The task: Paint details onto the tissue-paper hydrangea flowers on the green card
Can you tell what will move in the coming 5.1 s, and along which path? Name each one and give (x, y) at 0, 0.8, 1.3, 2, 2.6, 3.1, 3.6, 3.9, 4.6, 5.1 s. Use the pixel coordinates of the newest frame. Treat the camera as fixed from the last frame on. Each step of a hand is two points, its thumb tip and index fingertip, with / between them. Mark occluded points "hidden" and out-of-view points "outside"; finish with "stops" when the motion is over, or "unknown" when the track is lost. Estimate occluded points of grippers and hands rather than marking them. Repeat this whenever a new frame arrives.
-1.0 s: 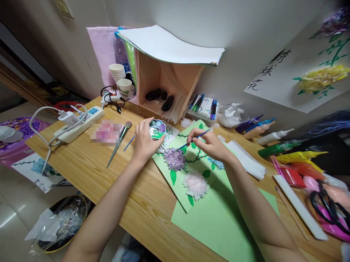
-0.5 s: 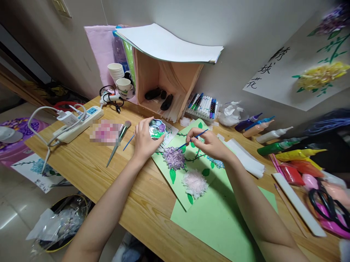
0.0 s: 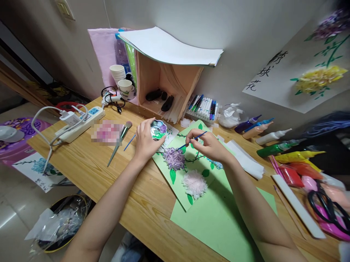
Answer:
thin blue paintbrush: (191, 141) (193, 142) (217, 134) (220, 130) (209, 131) (212, 134) (211, 136) (211, 138) stops
small paint palette: (158, 130) (159, 131) (165, 134) (176, 141) (172, 138) stops
left hand: (164, 135)/(156, 119) (164, 136)/(158, 120) (169, 141)/(164, 123) (180, 151)/(176, 126) (178, 149)/(172, 122) stops
right hand: (190, 141)/(187, 145) (191, 144)/(188, 149) (218, 129)/(211, 137) (226, 124)/(220, 128) (212, 127)/(206, 132) (216, 129)/(207, 135) (214, 131)/(204, 137) (214, 133)/(204, 139) stops

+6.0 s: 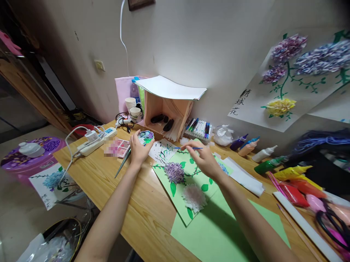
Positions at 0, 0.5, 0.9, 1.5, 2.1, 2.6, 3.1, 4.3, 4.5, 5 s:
thin blue paintbrush: (189, 148) (163, 150) (164, 149) (169, 143) (161, 145) (142, 170) (147, 162) stops
small paint palette: (145, 138) (149, 144) (148, 144) (149, 144) (139, 137) (145, 140) (148, 147) stops
green card with tissue-paper hydrangeas: (190, 178) (190, 178) (190, 178) (190, 178) (190, 178) (190, 178) (190, 178) (192, 177) (208, 194) (251, 177)
left hand: (152, 140)/(141, 130) (155, 143)/(145, 138) (155, 143)/(145, 139) (154, 143)/(145, 139) (145, 137)/(135, 131) (150, 143)/(140, 131) (152, 151)/(146, 140) (167, 185)/(159, 177) (181, 200)/(173, 191) (223, 162)/(211, 156)
right hand: (187, 146)/(182, 148) (163, 152)/(160, 154) (170, 151)/(163, 153) (171, 139)/(167, 144) (160, 155)/(159, 157) (145, 167)/(146, 166) (195, 166)/(190, 166) (235, 174)/(238, 175) (271, 194)/(270, 195) outside/(341, 235)

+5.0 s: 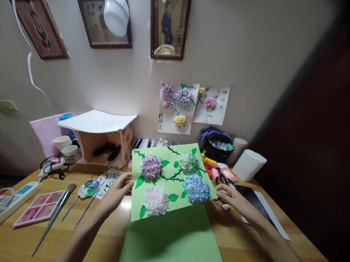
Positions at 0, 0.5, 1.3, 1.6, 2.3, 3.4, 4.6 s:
thin blue paintbrush: (88, 207) (88, 207) (88, 207) (88, 207) (99, 196) (140, 173) (141, 183)
green card with tissue-paper hydrangeas: (171, 180) (127, 125) (107, 124) stops
white paper tissue: (175, 178) (175, 178) (175, 178) (175, 178) (175, 176) hidden (139, 174)
left hand: (140, 181)/(139, 177) (72, 116)/(80, 118) (96, 207)/(101, 204) (138, 191)/(140, 190) (105, 194)/(107, 192) (135, 183)/(136, 187) (140, 192)/(137, 197)
right hand: (215, 190)/(216, 194) (161, 140)/(161, 138) (148, 134)/(147, 139) (175, 169)/(175, 167) (179, 178)/(180, 176) unknown

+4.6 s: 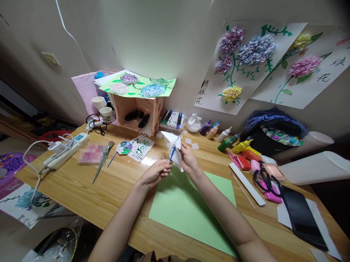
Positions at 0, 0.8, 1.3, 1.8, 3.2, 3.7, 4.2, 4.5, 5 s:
thin blue paintbrush: (172, 155) (177, 157) (160, 147) (150, 146) (170, 152) (173, 160) (182, 161) (178, 159) (177, 159)
white paper tissue: (173, 147) (181, 143) (189, 141) (172, 146) (173, 142) (176, 147) stops
left hand: (174, 165)/(168, 167) (176, 163)/(172, 169) (165, 154)/(168, 157) (163, 154)/(162, 155) (170, 158)/(172, 169) (175, 160)/(172, 170) (180, 168)/(173, 179) (178, 165)/(172, 176) (177, 163)/(172, 175)
right hand: (175, 144)/(175, 143) (184, 140)/(184, 137) (193, 134)/(186, 134) (183, 140)/(175, 140) (182, 139)/(178, 138) (180, 144)/(180, 140) unknown

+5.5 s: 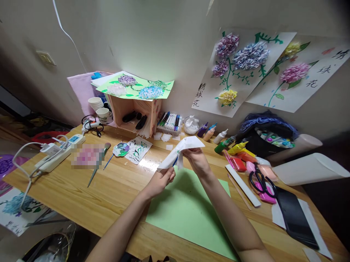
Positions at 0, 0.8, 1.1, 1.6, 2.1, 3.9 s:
thin blue paintbrush: (175, 162) (173, 160) (174, 161) (165, 153) (127, 156) (128, 160)
white paper tissue: (180, 150) (185, 146) (182, 148) (202, 135) (199, 142) hidden
left hand: (176, 167)/(169, 179) (172, 167)/(168, 177) (172, 168)/(169, 178) (161, 160)/(167, 166) (127, 162)/(129, 154) (173, 178)/(180, 176)
right hand: (182, 149)/(182, 145) (183, 147)/(187, 143) (186, 145)/(188, 141) (209, 134)/(210, 132) (205, 138)/(204, 136) unknown

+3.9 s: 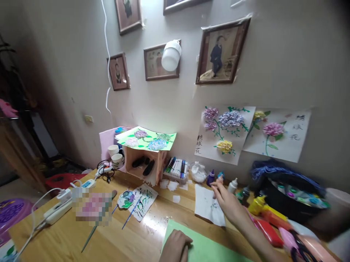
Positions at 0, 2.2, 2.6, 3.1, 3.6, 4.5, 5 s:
thin blue paintbrush: (131, 213) (131, 213) (131, 213) (131, 213) (126, 226) (201, 204) (179, 211)
small paint palette: (126, 199) (126, 199) (126, 199) (126, 199) (126, 199) (152, 196) (162, 205)
green card with tissue-paper hydrangeas: (148, 140) (185, 232) stops
left hand: (184, 248)/(192, 247) (156, 214)/(162, 215) (149, 210)/(152, 206) (116, 199)/(115, 199) (120, 199)/(120, 202) (146, 198)/(145, 200) (156, 205)/(154, 208)

